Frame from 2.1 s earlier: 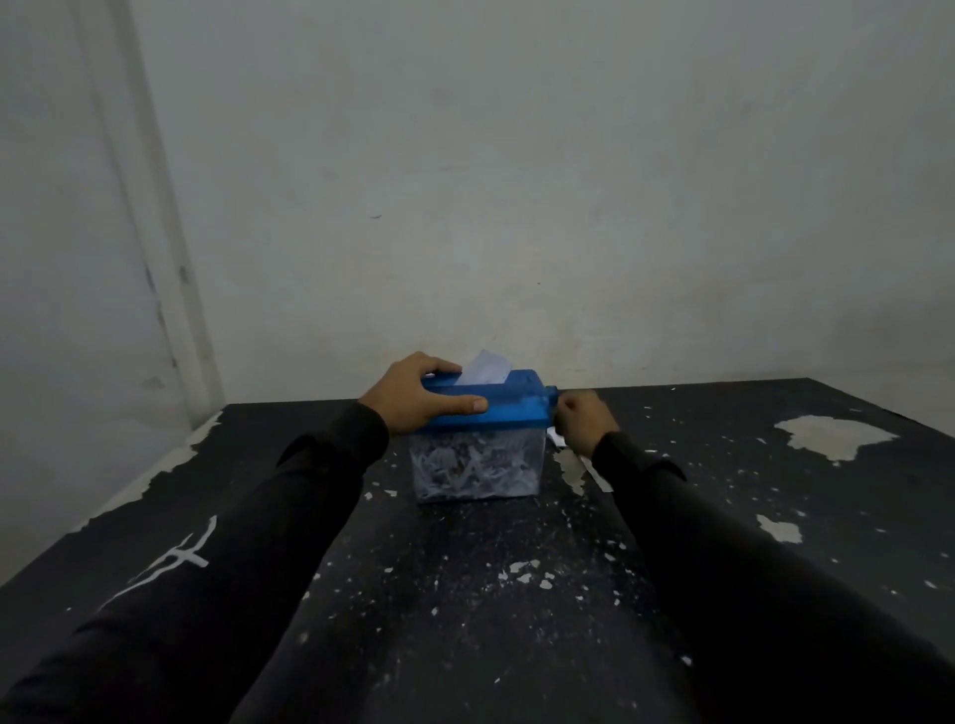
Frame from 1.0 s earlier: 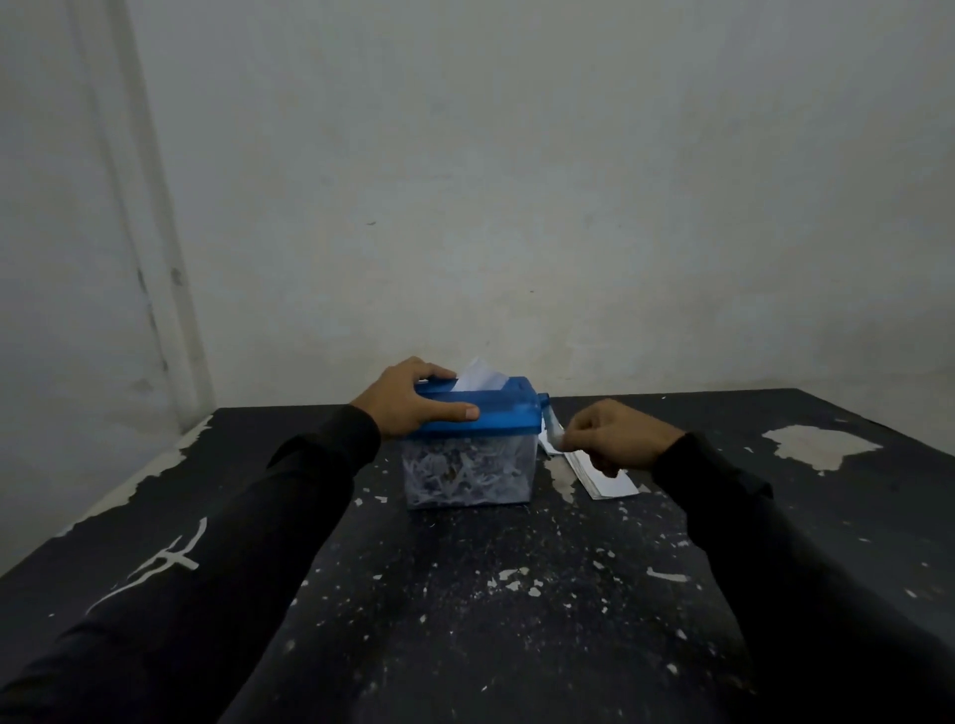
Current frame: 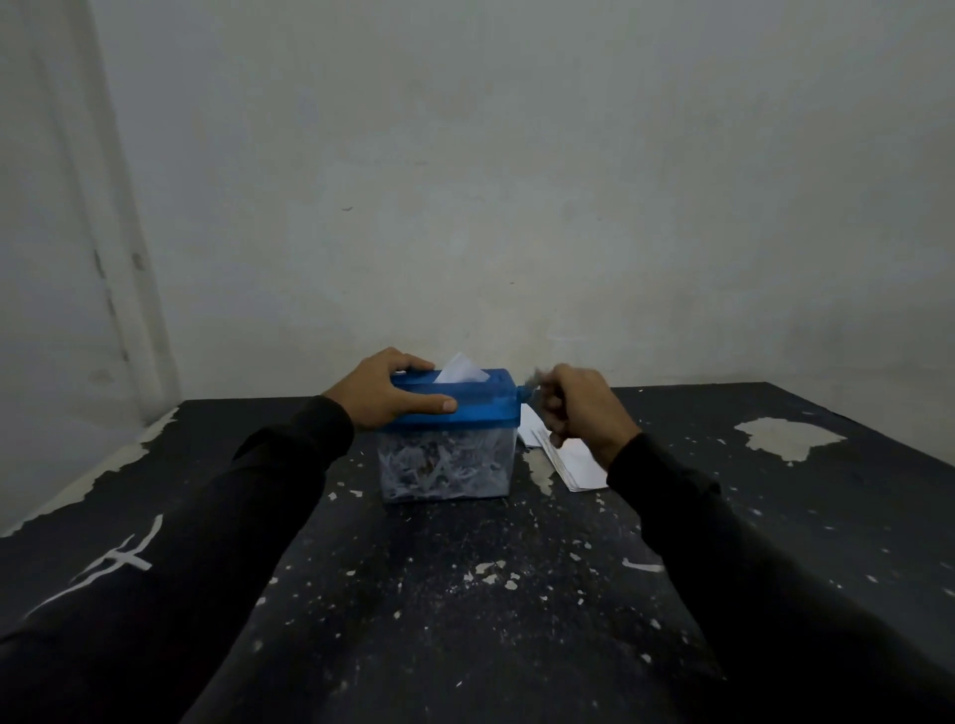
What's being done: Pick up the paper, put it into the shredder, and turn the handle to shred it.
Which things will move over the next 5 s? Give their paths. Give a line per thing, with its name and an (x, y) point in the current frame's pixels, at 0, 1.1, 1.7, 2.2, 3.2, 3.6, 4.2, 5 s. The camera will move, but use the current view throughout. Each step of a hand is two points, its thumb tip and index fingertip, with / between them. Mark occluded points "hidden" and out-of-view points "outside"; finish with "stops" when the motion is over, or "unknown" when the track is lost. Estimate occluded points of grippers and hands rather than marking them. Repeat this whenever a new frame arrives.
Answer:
white paper slip: (582, 466) (582, 466) (582, 466) (582, 466) (582, 466) (582, 466) (587, 437) (436, 295)
left hand: (451, 399)/(435, 368) (452, 401)/(436, 369) (453, 401)/(435, 368) (458, 404)/(437, 369) (452, 405)/(436, 369) (453, 404)/(435, 369) (458, 402)/(438, 369) (437, 355)/(425, 371)
right hand: (547, 373)/(542, 397) (548, 363)/(542, 389) (536, 386)/(544, 430) (518, 362)/(520, 369) (535, 299)/(525, 357) (561, 377)/(560, 417) (580, 449)/(596, 449) (446, 315)/(459, 325)

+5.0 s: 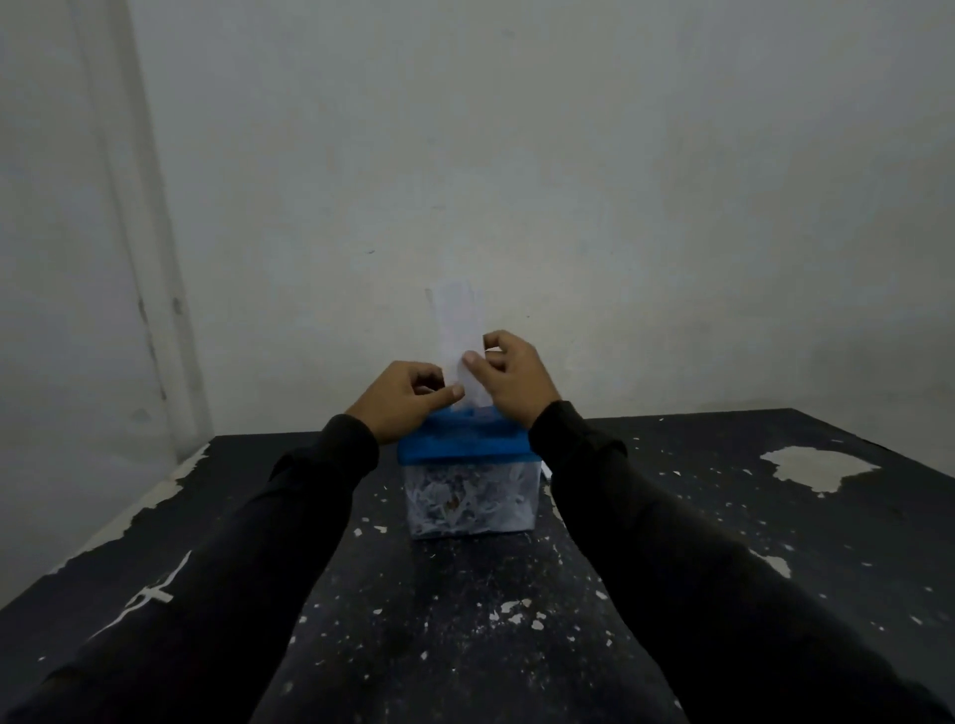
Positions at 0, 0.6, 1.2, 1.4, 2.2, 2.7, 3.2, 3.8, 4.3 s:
white paper slip: (461, 343) (444, 359) stops
left hand: (459, 391)/(447, 407) (438, 404)/(438, 406) (437, 407)/(427, 420) (438, 407)/(433, 414) (484, 431)/(469, 408) (484, 427)/(462, 391) (441, 402)/(432, 414) stops
right hand: (467, 353)/(479, 361) (458, 390)/(465, 394) (495, 427)/(539, 428) (496, 427)/(540, 446) (555, 402)/(556, 403) (485, 386)/(490, 383) (471, 398)/(477, 408) (512, 419)/(557, 449) (503, 439)/(538, 435)

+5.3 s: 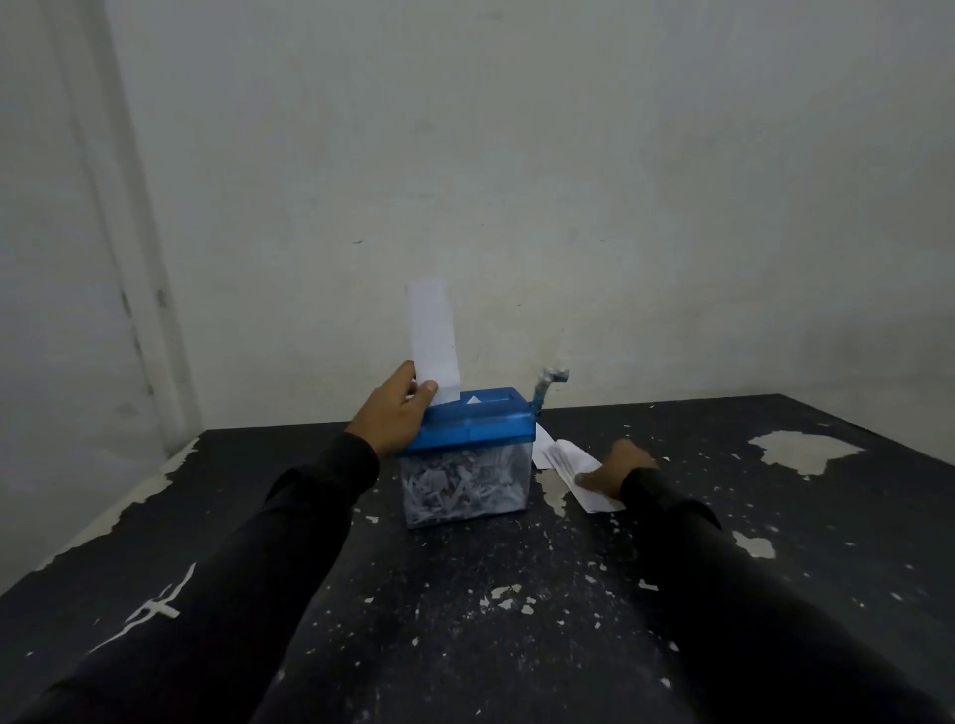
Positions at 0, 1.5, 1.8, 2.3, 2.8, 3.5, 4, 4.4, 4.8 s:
white paper slip: (433, 340) (441, 317) (446, 327) (445, 343) (442, 349) (438, 351) (435, 350) (435, 350) (432, 340)
white paper slip with printed text: (583, 467) (466, 316) (452, 323) (450, 340) (446, 346) (444, 349) (439, 350) (438, 350) (433, 339)
left hand: (435, 381)/(436, 380) (434, 344)/(444, 335) (448, 353)/(450, 353) (432, 374)/(435, 380) (430, 380)/(432, 387) (436, 394)/(425, 407) (433, 394)/(419, 408) (432, 394)/(423, 405) (435, 378)/(433, 368)
right hand: (573, 477)/(613, 460) (470, 318)/(471, 327) (454, 323)/(474, 324) (454, 361)/(453, 354) (451, 384)/(457, 372) (452, 394)/(460, 377) (530, 361)/(536, 358) (532, 375)/(538, 409) (447, 352)/(449, 358)

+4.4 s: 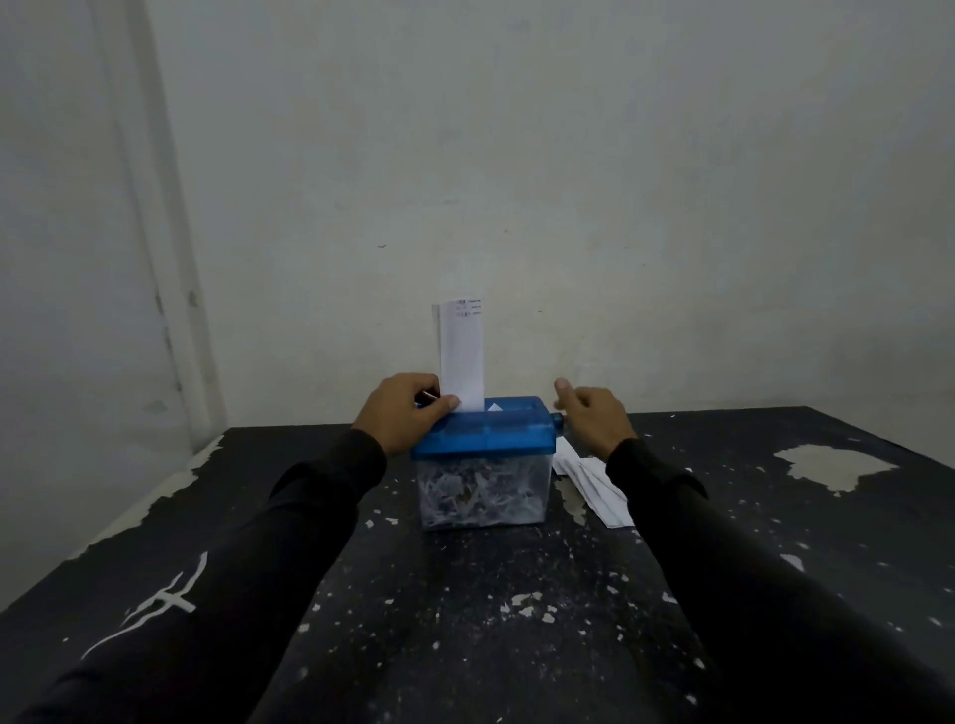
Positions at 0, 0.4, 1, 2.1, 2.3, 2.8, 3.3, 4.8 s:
white paper slip: (458, 355) (459, 342) (458, 346) (453, 354) (454, 357) (455, 359) (461, 380) (461, 380)
white paper slip with printed text: (463, 355) (461, 342) (458, 346) (453, 354) (454, 357) (455, 359) (461, 380) (461, 380)
left hand: (455, 399)/(446, 410) (458, 384)/(456, 373) (450, 352)/(447, 368) (443, 400)/(431, 415) (443, 401)/(433, 418) (445, 402)/(438, 417) (474, 408)/(454, 397) (484, 424)/(474, 403)
right hand: (554, 382)/(560, 416) (470, 358)/(472, 364) (496, 344)/(486, 330) (490, 385)/(505, 373) (507, 439)/(534, 411) (509, 438)/(545, 424) (568, 471)/(556, 422) (587, 402)/(587, 421)

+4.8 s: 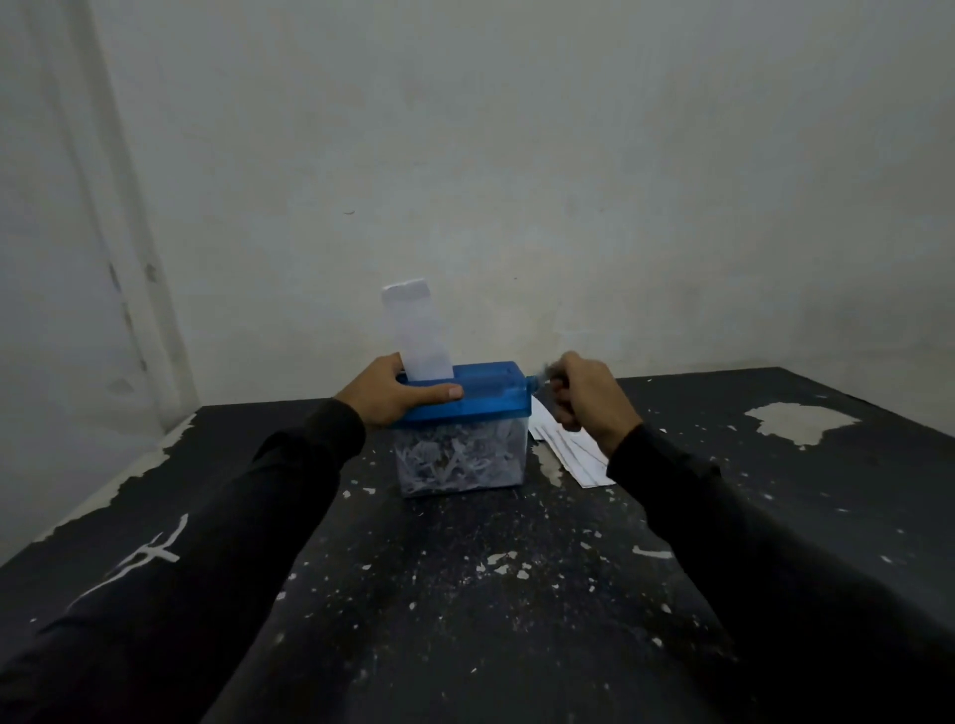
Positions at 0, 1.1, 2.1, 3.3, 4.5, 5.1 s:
left hand: (457, 390)/(447, 370) (458, 389)/(445, 373) (456, 394)/(447, 370) (458, 397)/(434, 349) (461, 394)/(445, 380) (460, 395)/(443, 365)
right hand: (559, 366)/(559, 384) (554, 352)/(540, 379) (556, 345)/(548, 383) (553, 351)/(553, 361) (551, 398)/(565, 435) (532, 379)/(533, 397)

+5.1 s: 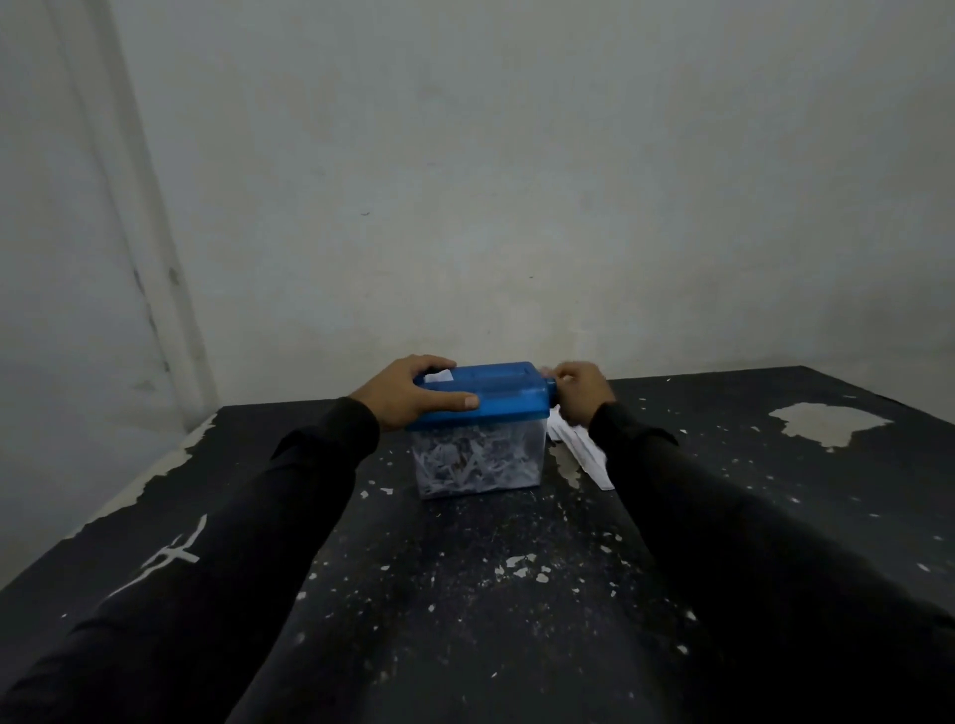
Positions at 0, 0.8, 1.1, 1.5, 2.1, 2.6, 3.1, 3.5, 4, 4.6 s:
white paper slip: (589, 455) (589, 455) (589, 455) (595, 446) (599, 436) (588, 426) (548, 329) (448, 306) (434, 307) (428, 317)
left hand: (477, 395)/(459, 365) (470, 400)/(457, 364) (463, 402)/(453, 368) (460, 403)/(451, 369) (460, 403)/(450, 369) (463, 403)/(447, 363) (464, 369)/(452, 353) (456, 325)/(463, 327) (433, 336)/(439, 333) (433, 356)/(430, 375)
right hand: (548, 378)/(550, 396) (551, 311)/(547, 356) (553, 400)/(561, 415) (581, 449)/(614, 434) (623, 430)/(621, 423) (604, 406)/(598, 401) (582, 325)/(588, 301) (485, 307)/(493, 283) (458, 340)/(459, 322) (453, 365)/(467, 354)

